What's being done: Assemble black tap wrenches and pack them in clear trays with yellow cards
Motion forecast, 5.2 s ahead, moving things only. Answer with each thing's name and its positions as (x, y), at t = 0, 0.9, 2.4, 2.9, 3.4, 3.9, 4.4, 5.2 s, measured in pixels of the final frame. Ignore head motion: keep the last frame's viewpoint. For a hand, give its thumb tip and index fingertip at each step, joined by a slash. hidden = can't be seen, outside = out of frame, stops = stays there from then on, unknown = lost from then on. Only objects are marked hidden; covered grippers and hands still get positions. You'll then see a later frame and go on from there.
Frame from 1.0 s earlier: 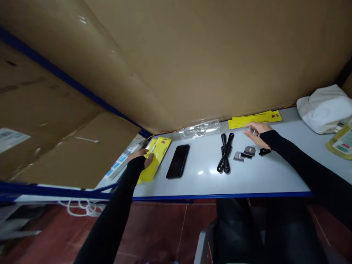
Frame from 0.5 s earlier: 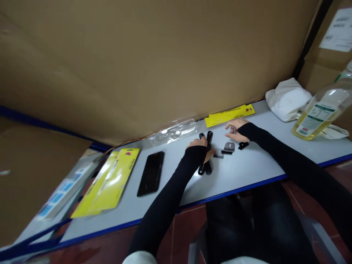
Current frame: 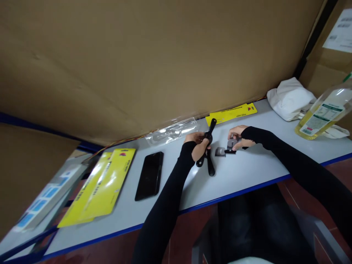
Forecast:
black tap wrench body: (207, 142) (218, 137) (218, 144) (222, 142) (223, 142) (222, 138) stops
gray metal blade plate: (232, 144) (216, 135) (218, 141) hidden hidden hidden hidden hidden
small black clamp plate: (245, 147) hidden (246, 146) (224, 140) (224, 141) (223, 138) stops
left hand: (213, 138)/(212, 137) (220, 134)/(212, 136) (220, 138)/(215, 139) (224, 138)/(219, 140) (220, 135)/(220, 138) (220, 137)/(218, 133) stops
right hand: (233, 150)/(231, 141) (217, 131)/(225, 138) (246, 147)/(242, 140) (223, 138)/(227, 136) (222, 140)/(222, 137) (223, 135)/(222, 132) (225, 134)/(223, 129) (224, 133)/(222, 129)

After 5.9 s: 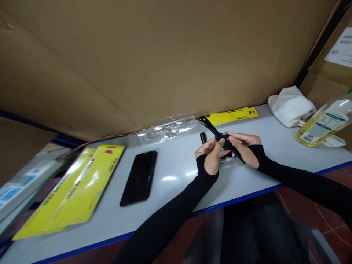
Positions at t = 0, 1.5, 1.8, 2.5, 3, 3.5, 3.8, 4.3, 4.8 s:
black tap wrench body: (223, 140) (216, 140) (217, 141) (223, 143) (223, 144) (225, 145) (226, 146) (227, 148) (224, 145)
small black clamp plate: (225, 140) (218, 140) (219, 141) (224, 143) (225, 145) (226, 146) (227, 147) (230, 149) (226, 145)
small silver screw: hidden (250, 137) (252, 137) (231, 141) (227, 143) (227, 145) (228, 146) (230, 148) (227, 143)
left hand: (225, 137)/(221, 137) (217, 137)/(211, 139) (218, 138)/(212, 139) (225, 140)/(219, 140) (230, 141)/(219, 142) (232, 142)/(222, 143) (232, 143)/(222, 144) (233, 144)/(225, 145) (228, 141)/(221, 142)
right hand: (227, 137)/(224, 132) (253, 140)/(247, 132) (253, 141)/(249, 138) (231, 142)/(229, 138) (230, 145)/(224, 144) (230, 147)/(226, 145) (231, 149)/(227, 146) (227, 150)/(237, 147) (229, 151)/(227, 142)

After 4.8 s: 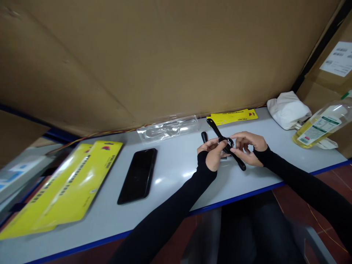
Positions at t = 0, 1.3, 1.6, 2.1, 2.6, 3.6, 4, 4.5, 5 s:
right hand: (231, 150)/(229, 141) (235, 151)/(233, 148) (234, 151)/(233, 146) (234, 153)/(234, 148) (232, 155)/(235, 155) (232, 152)/(228, 151) (233, 149)/(229, 144) (234, 150)/(229, 142) (233, 151)/(232, 147)

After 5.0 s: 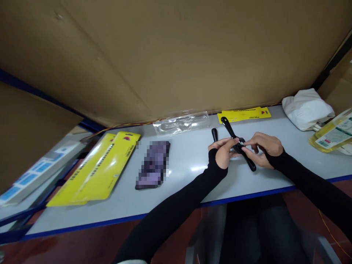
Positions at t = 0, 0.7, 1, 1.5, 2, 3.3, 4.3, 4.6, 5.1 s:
black tap wrench body: (238, 144) (239, 144) (242, 146) (242, 145) (243, 147) (241, 145) (252, 138) (251, 139) (254, 137)
small black clamp plate: (240, 144) (241, 144) (244, 146) (244, 147) (244, 146) (243, 145) hidden hidden (255, 137)
clear plastic tray: (181, 124) (181, 124) (181, 124) (181, 124) (181, 124) (181, 124) (185, 119) (187, 116) (212, 119)
left hand: (240, 138)/(236, 140) (241, 138)/(236, 140) (246, 141)/(240, 143) (249, 141)/(241, 142) (245, 139)/(242, 143) (245, 139)/(241, 141) (211, 130)/(213, 122) (202, 132)/(205, 120) (235, 136)/(243, 133)
right hand: (244, 149)/(244, 146) (244, 147)/(244, 149) (241, 149)/(246, 139) (245, 146)/(244, 141) (242, 145)/(240, 140) (240, 146)/(241, 142) (245, 135)/(251, 135) (243, 137)/(251, 135) (251, 125)/(253, 134)

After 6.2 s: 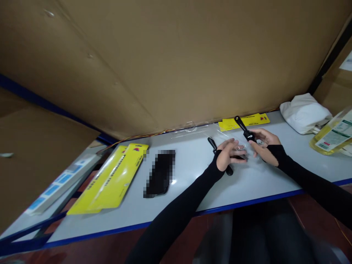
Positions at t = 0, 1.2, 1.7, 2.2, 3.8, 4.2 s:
black tap wrench body: (249, 136) (238, 152) (239, 158) (236, 178) hidden hidden
small black clamp plate: (250, 136) (239, 151) (240, 156) (238, 179) hidden hidden
clear plastic tray: (238, 147) (238, 153) (237, 157) (236, 178) (231, 126) (233, 132)
yellow backing card: (245, 121) (245, 121) hidden hidden (234, 118) (234, 126)
left hand: (239, 140)/(236, 139) (238, 147)/(233, 142) (240, 151)/(240, 146) (246, 178)/(251, 167) (205, 122)/(212, 125) (220, 130)/(214, 129)
right hand: (247, 143)/(247, 135) (252, 131)/(256, 133) unknown

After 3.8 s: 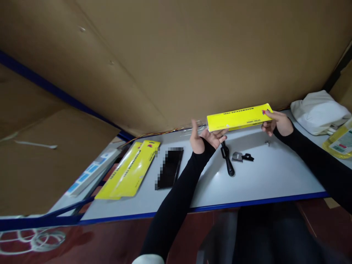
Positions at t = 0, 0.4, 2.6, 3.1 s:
second black tap wrench body: (226, 154) (226, 154) (228, 154) (217, 151)
yellow backing card: (240, 117) (240, 126) (153, 169) (153, 169)
left hand: (210, 121)/(218, 124) (225, 129)/(220, 128) (230, 152)/(220, 149) (218, 147)/(217, 146)
right hand: (263, 112)/(262, 117) (262, 125)/(260, 120) (253, 136)/(255, 134) (234, 155)/(235, 144)

